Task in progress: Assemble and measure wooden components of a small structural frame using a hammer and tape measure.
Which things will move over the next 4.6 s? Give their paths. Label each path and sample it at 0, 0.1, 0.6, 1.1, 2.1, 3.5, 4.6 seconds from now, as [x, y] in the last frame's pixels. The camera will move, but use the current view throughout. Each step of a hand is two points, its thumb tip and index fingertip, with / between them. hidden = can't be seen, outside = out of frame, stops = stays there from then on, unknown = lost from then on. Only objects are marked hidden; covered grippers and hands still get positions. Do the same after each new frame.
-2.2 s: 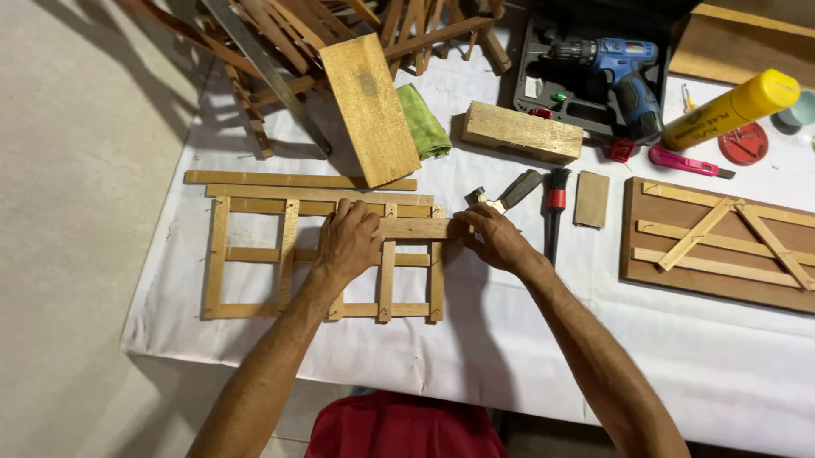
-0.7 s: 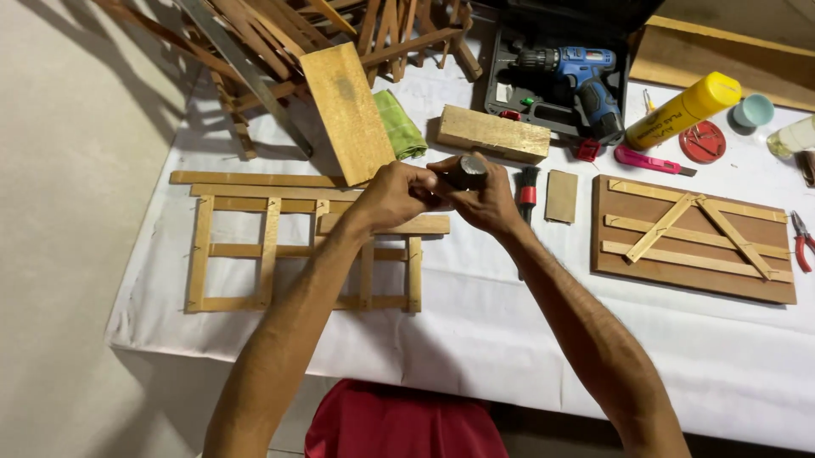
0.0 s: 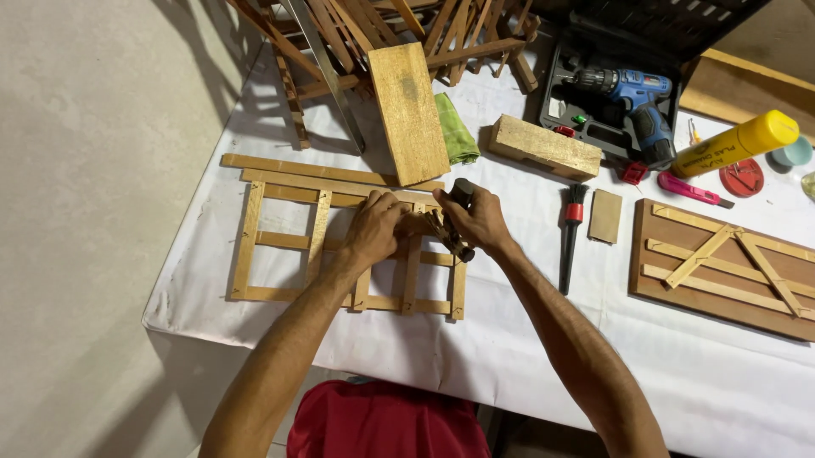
claw hammer with black handle: [455, 223] [452, 220] [434, 213] [436, 216] [434, 212] [473, 224] [557, 221]
wide flat wooden slat: [410, 224] [411, 223] [436, 222] [434, 223] [436, 224] [414, 223] [437, 224]
left hand: [388, 230]/[402, 210] [389, 227]/[399, 213] [385, 222]/[393, 219] [380, 215]/[393, 206] [373, 224]/[394, 209] [410, 237]/[400, 212] [529, 195]/[525, 193]
right hand: [438, 196]/[450, 212] [434, 192]/[446, 209] [415, 185]/[428, 199] [420, 189]/[430, 203] [423, 182]/[428, 195] [506, 185]/[490, 209] [603, 164]/[581, 177]

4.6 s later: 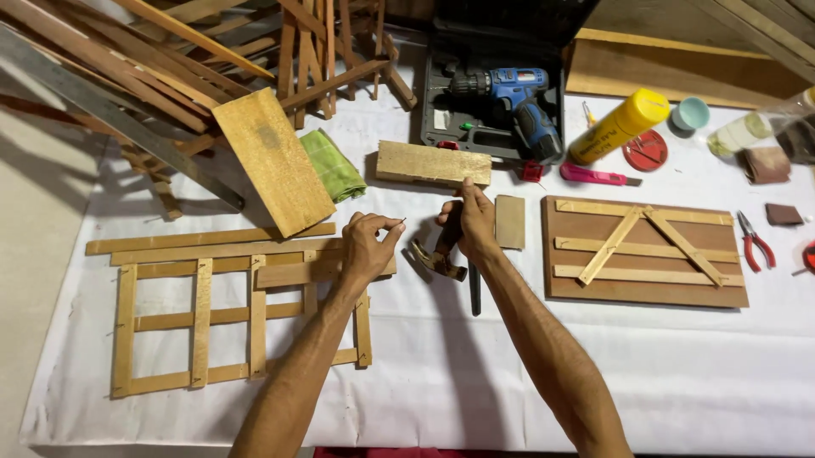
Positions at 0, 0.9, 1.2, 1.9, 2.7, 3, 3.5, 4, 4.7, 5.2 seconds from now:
claw hammer with black handle: [446, 242] [425, 241] [425, 241] [425, 241] [437, 248] [398, 259] [324, 280] [319, 264] [335, 250] [341, 256]
wide flat wooden slat: [325, 271] [325, 271] [325, 271] [325, 271] [325, 271] [315, 278] [298, 282] [317, 273] [308, 267] [309, 266]
small metal nail: [401, 221] [366, 234] [375, 242] [391, 232] [406, 222] stops
left hand: [403, 227]/[399, 224] [365, 244]/[350, 252] [364, 250]/[352, 255] [392, 238]/[383, 235] [297, 265]/[285, 269] [346, 286]/[333, 280] [351, 292]/[328, 276] [335, 261]/[328, 269] [351, 246]/[319, 275] [365, 252]/[340, 263]
right hand: [469, 179]/[456, 194] [383, 225]/[391, 223] [372, 246]/[376, 244] [417, 210]/[423, 208] [429, 232]/[441, 240] [388, 234]/[395, 239] [302, 254]/[326, 255] [375, 278]/[370, 258] [371, 282]/[370, 255] [371, 284]/[375, 260]

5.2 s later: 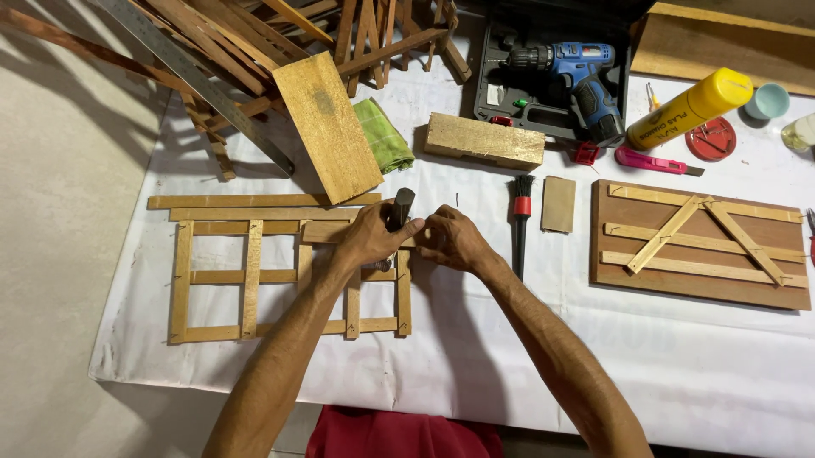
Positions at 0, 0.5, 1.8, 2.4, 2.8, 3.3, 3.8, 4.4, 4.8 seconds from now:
claw hammer with black handle: [396, 225] [397, 227] [394, 233] [389, 221] [417, 220] [422, 214] [454, 191] [507, 210] [594, 216]
small metal nail: hidden hidden hidden hidden [448, 219] [464, 203] hidden hidden hidden
left hand: [423, 222]/[394, 233] [397, 193]/[400, 220] [392, 197]/[396, 222] [369, 180]/[377, 201] [394, 175]/[401, 198] [405, 169]/[412, 190] [429, 149]/[438, 168] [505, 223]/[491, 201] [601, 239]/[577, 208]
right hand: [422, 256]/[427, 233] [417, 246]/[420, 233] [419, 245]/[420, 234] [422, 245]/[425, 218] [449, 226]/[445, 218] [470, 207]/[471, 206] [481, 187]/[462, 214] [524, 185]/[522, 209] [653, 221]/[607, 214]

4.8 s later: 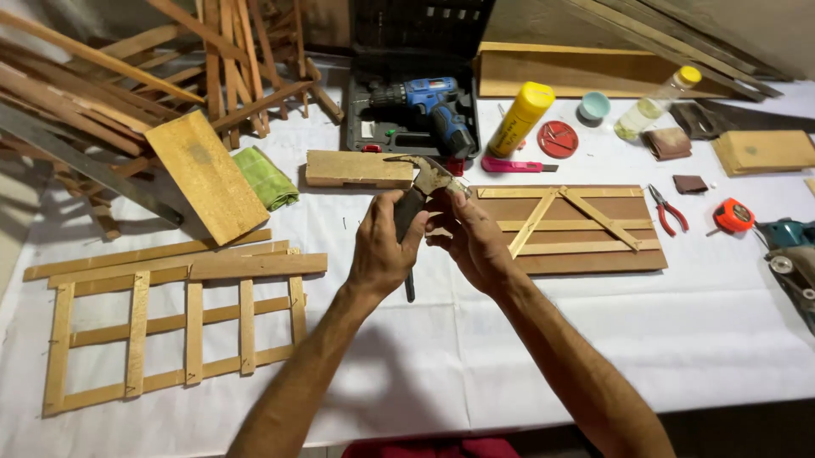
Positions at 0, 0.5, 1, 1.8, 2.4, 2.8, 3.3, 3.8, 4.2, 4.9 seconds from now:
claw hammer with black handle: [414, 198] [555, 189] [693, 200] [723, 236] [723, 233] [706, 259] stops
left hand: [428, 217]/[407, 197] [546, 211]/[533, 191] [660, 180]/[654, 176] [676, 244]/[671, 238] [676, 250]/[677, 241] [749, 217]/[728, 208] outside outside outside outside
right hand: [461, 194]/[434, 198] [544, 192]/[542, 185] [677, 194]/[664, 199] [704, 248]/[707, 238] [705, 247]/[707, 239] [787, 230]/[789, 221] outside outside outside outside

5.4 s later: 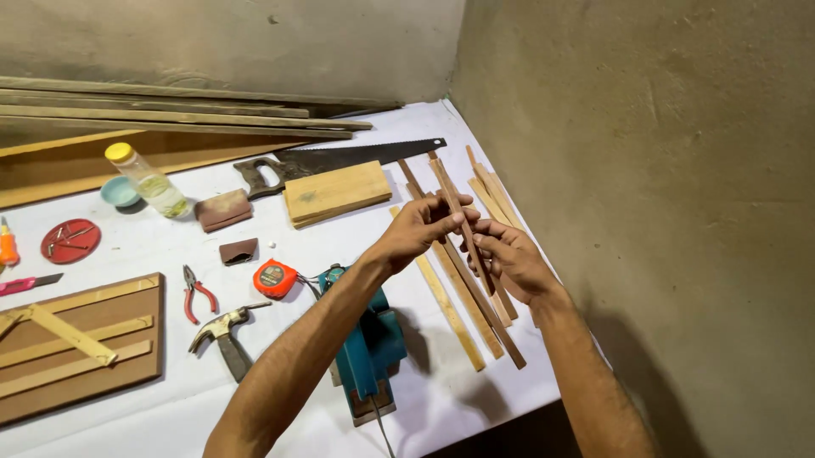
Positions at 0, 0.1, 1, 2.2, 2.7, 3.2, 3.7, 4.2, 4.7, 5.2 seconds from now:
thin light wooden strip: [460, 221] [442, 229] [281, 268] [46, 314] [42, 343] [21, 340] [34, 343] [38, 344] [41, 334] [42, 333]
left hand: [460, 215]/[470, 202] [442, 222]/[448, 210] [246, 224]/[249, 234] [14, 301]/[39, 301] [2, 415]/outside [26, 413]/[3, 347] [33, 408]/[8, 341] [39, 408]/[19, 342] [47, 400]/[29, 338] [43, 396]/[20, 336]
right hand: [478, 237]/[466, 230] [459, 239]/[447, 228] [289, 275]/[287, 285] [58, 341]/[70, 317] [61, 366]/[74, 346] [52, 366]/[67, 341] [52, 339]/[71, 331] [74, 366]/[86, 342] [74, 356]/[87, 338] [77, 354]/[94, 342]

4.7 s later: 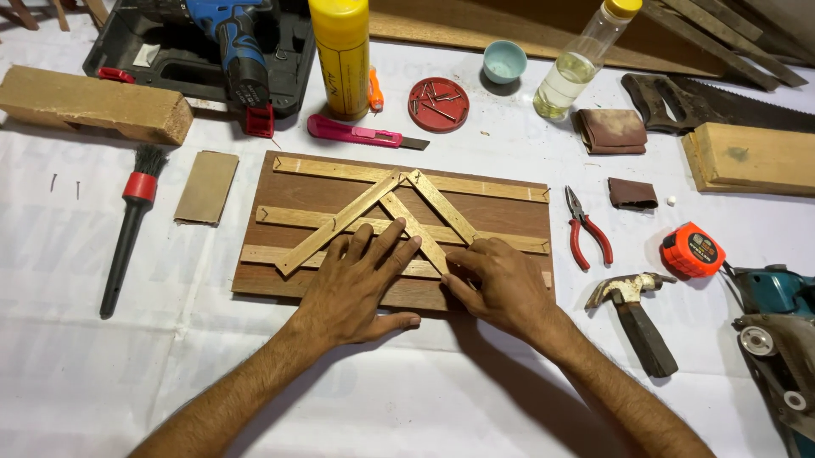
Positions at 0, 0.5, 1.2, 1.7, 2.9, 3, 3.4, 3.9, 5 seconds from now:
thin light wooden strip: [419, 237] [418, 235] [414, 229] [402, 228] [466, 214] [494, 200] [498, 206] [493, 201] [493, 209]
left hand: [420, 324]/[414, 239] [418, 319]/[402, 231] [393, 290]/[375, 222] [429, 316]/[414, 237] [458, 301]/[450, 201] [472, 285]/[462, 194] [513, 273]/[497, 213] [513, 272]/[495, 211] [515, 285]/[499, 220]
right hand: [447, 280]/[453, 259] [446, 277]/[455, 267] [453, 252]/[448, 246] [436, 279]/[440, 249] [489, 258]/[491, 230] [511, 240]/[517, 213] [517, 249]/[527, 240] [520, 241]/[524, 223] [523, 251]/[528, 234]

